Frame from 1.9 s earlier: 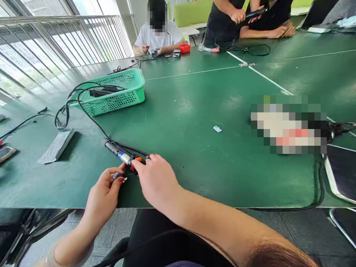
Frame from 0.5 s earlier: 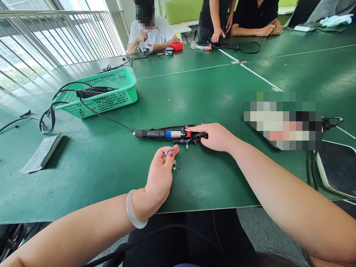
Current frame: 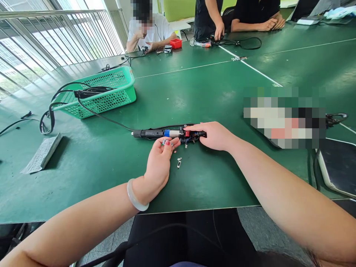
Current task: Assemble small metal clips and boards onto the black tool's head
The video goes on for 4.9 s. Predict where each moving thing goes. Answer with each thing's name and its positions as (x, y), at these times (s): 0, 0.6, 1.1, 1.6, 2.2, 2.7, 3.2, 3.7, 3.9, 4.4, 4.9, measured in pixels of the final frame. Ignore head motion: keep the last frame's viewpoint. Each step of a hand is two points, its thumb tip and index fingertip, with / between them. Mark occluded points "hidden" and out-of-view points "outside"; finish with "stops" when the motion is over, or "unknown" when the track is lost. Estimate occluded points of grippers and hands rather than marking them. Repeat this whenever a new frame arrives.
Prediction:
small grey-blue switch housing: (166, 142) (170, 141) (176, 145) (179, 147) stops
left hand: (170, 139)/(171, 141) (174, 140)/(176, 138) (174, 143)/(179, 137) (177, 148)/(183, 139) (179, 149)/(185, 139) (178, 149)/(185, 139) (179, 149)/(184, 139) (181, 150)/(185, 139) (181, 150)/(186, 139) (181, 150)/(183, 140) (180, 152)/(180, 145)
right hand: (203, 137)/(185, 129) (197, 140)/(187, 135) (185, 142)/(185, 145) (183, 143)/(183, 148) (184, 141)/(185, 147) (183, 142)/(183, 147) (184, 141)/(183, 147) (184, 141)/(184, 146) (184, 141)/(184, 146) (194, 129)/(190, 133) (198, 129)/(197, 133)

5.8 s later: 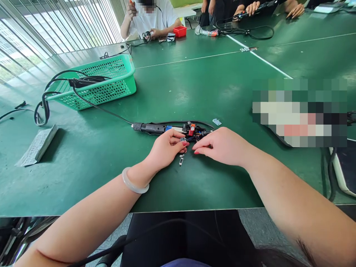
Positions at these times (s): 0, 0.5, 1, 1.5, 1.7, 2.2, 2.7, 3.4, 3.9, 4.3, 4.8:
small grey-blue switch housing: (184, 140) (183, 141) (184, 143) (185, 143) (185, 144) (186, 148) (187, 147) (186, 145) (182, 141) stops
small metal contact piece: (182, 156) (185, 150) (187, 144) (187, 143) (186, 143) hidden hidden hidden hidden hidden hidden
right hand: (196, 150)/(191, 153) (186, 155)/(181, 157) (191, 141)/(187, 146) (189, 142)/(188, 146) (189, 142)/(189, 148) (187, 142)/(193, 147) (188, 140)/(190, 144) (191, 137)/(188, 142) (191, 152)/(187, 155) (189, 151)/(187, 154) (189, 147)/(187, 149)

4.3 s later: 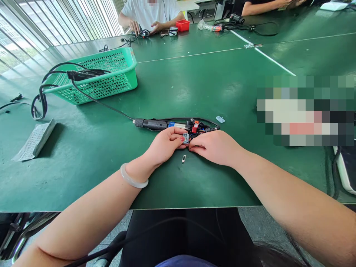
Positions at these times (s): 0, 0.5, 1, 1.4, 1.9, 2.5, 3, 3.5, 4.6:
small grey-blue switch housing: (186, 139) (186, 140) (186, 140) (187, 141) (188, 141) (188, 141) (189, 141) (191, 142) (193, 142)
left hand: (183, 139)/(186, 133) (186, 139)/(188, 135) (187, 140)/(189, 137) (186, 139)/(188, 137) (187, 139)/(187, 136) (186, 139)/(187, 137) (191, 140)/(193, 136) (192, 142)/(192, 138) (193, 143)/(188, 141)
right hand: (191, 148)/(189, 151) (192, 144)/(190, 146) (191, 141)/(187, 144) (194, 141)/(189, 142) (187, 157)/(185, 161) (191, 151)/(191, 154) (192, 147)/(195, 153) (195, 147)/(199, 154) (202, 140)/(198, 143)

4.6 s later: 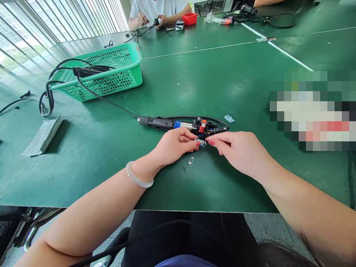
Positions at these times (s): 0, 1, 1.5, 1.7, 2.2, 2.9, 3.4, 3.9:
small grey-blue switch housing: (201, 142) (202, 148) stops
rectangular metal frame clip: (191, 161) (191, 161) (191, 157) (191, 155) (192, 152) (201, 147) stops
left hand: (201, 143)/(195, 141) (199, 155)/(193, 149) (192, 155)/(196, 158) (193, 152)/(196, 154) (187, 149)/(190, 149) (196, 144)/(195, 145) (200, 146)/(197, 147) (200, 147)/(197, 147)
right hand: (211, 140)/(205, 143) (209, 153)/(211, 150) stops

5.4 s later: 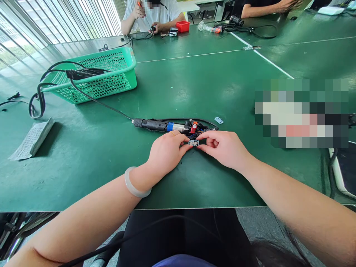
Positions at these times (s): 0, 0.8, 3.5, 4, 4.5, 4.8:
black electric screwdriver with open casing: (174, 128) (174, 128) (78, 182) (81, 164) stops
small grey-blue switch housing: (194, 142) (194, 143) hidden (68, 187) (70, 190) (71, 192)
right hand: (198, 146)/(197, 142) (198, 147)/(198, 144) (93, 234)/(95, 223) (101, 202)/(101, 191) (108, 199)/(106, 187) (108, 199)/(107, 188)

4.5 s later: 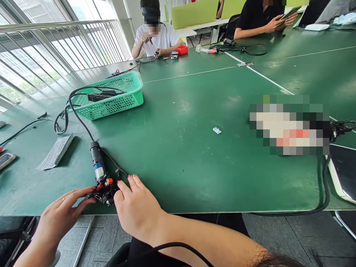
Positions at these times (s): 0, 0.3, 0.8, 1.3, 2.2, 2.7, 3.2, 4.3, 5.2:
black electric screwdriver with open casing: (100, 171) (100, 170) (100, 170) (100, 170) (100, 171) (102, 167) (139, 159) (171, 148) (171, 148)
small grey-blue switch housing: (88, 194) (89, 196) (90, 196) (76, 196) (93, 194) (101, 191) (162, 182) (164, 179) (184, 183)
rectangular metal frame clip: hidden hidden hidden hidden hidden hidden hidden (241, 154) (211, 161)
right hand: (120, 203)/(118, 192) (121, 202)/(119, 193) (120, 203)/(119, 194) (121, 202)/(120, 195) (115, 204)/(121, 206) (123, 197)/(125, 199) (175, 165)/(177, 170) (243, 157)/(240, 148) (195, 186)/(190, 164)

